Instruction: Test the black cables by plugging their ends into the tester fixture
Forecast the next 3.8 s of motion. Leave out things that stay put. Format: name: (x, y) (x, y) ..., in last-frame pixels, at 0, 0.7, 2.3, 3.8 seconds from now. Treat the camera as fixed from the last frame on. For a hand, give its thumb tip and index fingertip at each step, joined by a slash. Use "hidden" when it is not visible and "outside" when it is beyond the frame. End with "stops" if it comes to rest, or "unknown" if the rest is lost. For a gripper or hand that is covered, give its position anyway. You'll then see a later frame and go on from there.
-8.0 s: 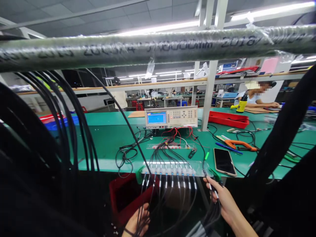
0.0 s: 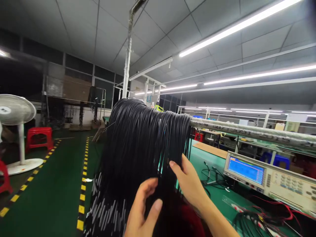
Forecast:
left hand: (155, 204)/(153, 189) (185, 183)/(181, 172) (183, 179)/(180, 178) (180, 178)/(178, 176)
right hand: (170, 159)/(166, 153) (179, 167)/(177, 171) (186, 167)/(184, 167) (180, 163)/(178, 164)

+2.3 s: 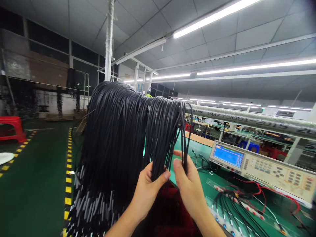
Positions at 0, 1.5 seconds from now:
right hand: (175, 158)/(173, 158) (169, 154)/(167, 155)

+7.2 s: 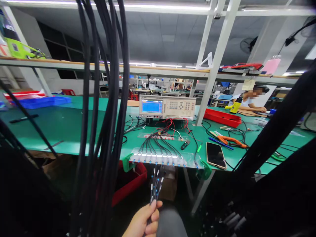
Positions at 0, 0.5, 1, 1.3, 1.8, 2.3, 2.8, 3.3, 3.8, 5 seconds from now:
bundle of black cables with blue connectors: (155, 194) (162, 216) (159, 219) (165, 203) (165, 196) (164, 193) (166, 194) (166, 195) (161, 193) (158, 194)

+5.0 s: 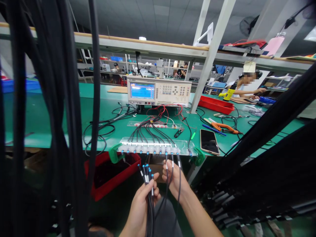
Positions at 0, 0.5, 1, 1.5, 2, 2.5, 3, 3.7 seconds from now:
bundle of black cables with blue connectors: (149, 184) (148, 188) (146, 187) (142, 182) (139, 182) stops
black cable with blue connector: hidden hidden (155, 189) (155, 181) (158, 177) stops
left hand: (154, 181)/(156, 175) (156, 183)/(156, 186) (154, 184)/(153, 180) (150, 180)/(152, 177) (147, 182)/(146, 173) (146, 181)/(147, 180) (145, 180)/(147, 176) (145, 180)/(145, 179)
right hand: (167, 161)/(164, 162) (169, 157)/(164, 159) (167, 158)/(162, 160) (158, 166)/(154, 166) (160, 160)/(157, 156) (160, 157)/(155, 158) (152, 162)/(150, 161) (154, 161)/(152, 156)

